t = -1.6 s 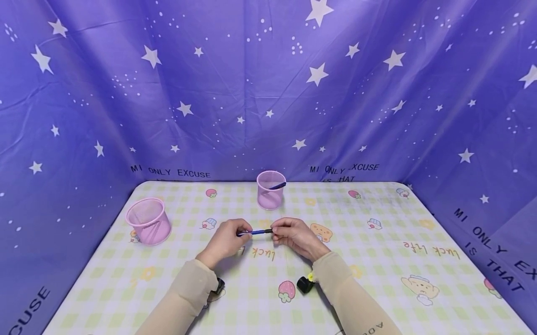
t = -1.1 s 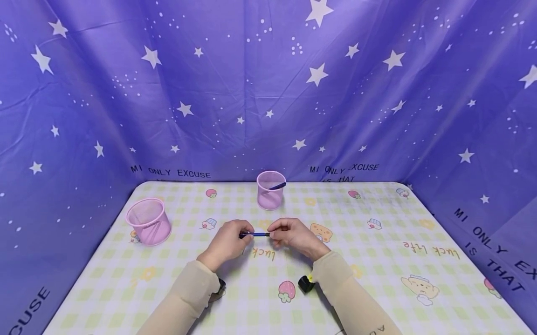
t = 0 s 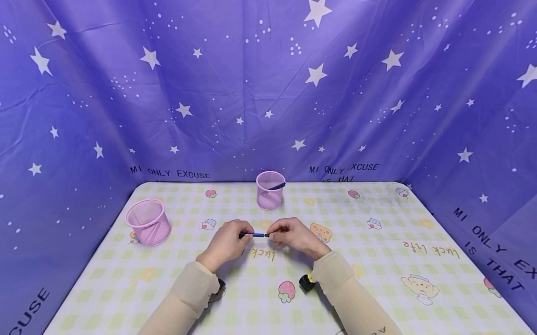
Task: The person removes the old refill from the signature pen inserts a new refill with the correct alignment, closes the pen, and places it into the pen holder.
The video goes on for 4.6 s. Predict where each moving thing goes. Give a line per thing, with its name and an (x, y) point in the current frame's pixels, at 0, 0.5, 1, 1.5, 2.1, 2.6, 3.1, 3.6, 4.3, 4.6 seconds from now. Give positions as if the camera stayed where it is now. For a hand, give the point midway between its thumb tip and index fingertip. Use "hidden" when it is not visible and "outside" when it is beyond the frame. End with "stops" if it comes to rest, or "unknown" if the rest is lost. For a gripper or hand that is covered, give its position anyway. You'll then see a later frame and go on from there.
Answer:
blue pen barrel: (253, 234) (250, 233) (248, 232) (246, 230) stops
black pen tip section: (268, 235) (270, 233) (273, 231) stops
left hand: (259, 237) (258, 236) (255, 234) (253, 233) stops
right hand: (275, 236) (278, 233) (280, 232) (281, 230) stops

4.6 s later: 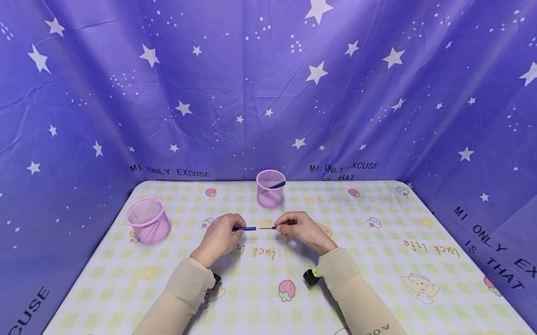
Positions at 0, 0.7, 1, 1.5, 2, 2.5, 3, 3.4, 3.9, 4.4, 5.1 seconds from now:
blue pen barrel: (243, 229) (243, 229) (243, 228) (241, 228) (239, 225) (238, 223) (237, 223) (235, 222) (235, 222) (234, 222) (232, 227)
left hand: (250, 231) (250, 232) (250, 231) (249, 231) (247, 229) (245, 226) (243, 226) (241, 225) (241, 224) (239, 225) (238, 229)

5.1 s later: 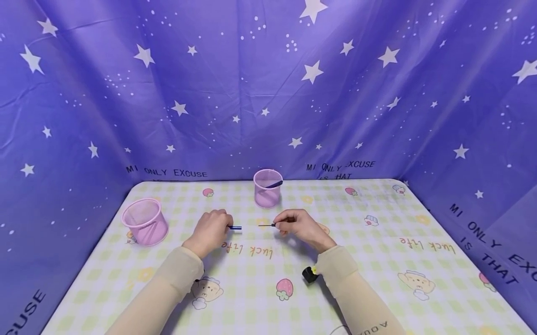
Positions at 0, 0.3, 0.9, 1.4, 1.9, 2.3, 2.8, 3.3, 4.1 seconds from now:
left hand: (235, 229) (235, 231) (234, 234) (234, 234) (234, 234) (238, 230) (241, 230) (247, 229) (257, 230)

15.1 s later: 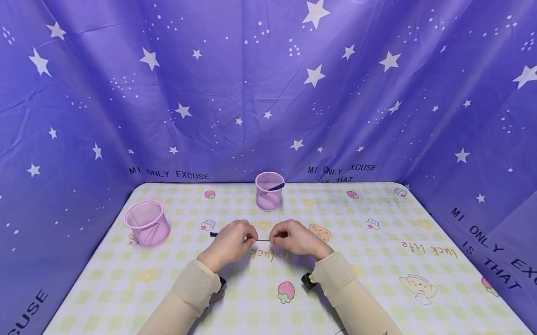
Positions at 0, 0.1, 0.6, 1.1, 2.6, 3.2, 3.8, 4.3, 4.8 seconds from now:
thin pen refill: (263, 240) (262, 240) (262, 240) (261, 240) (253, 231) (250, 227) stops
left hand: (262, 242) (261, 242) (260, 241) (259, 241) (248, 233) (246, 229) (246, 225) stops

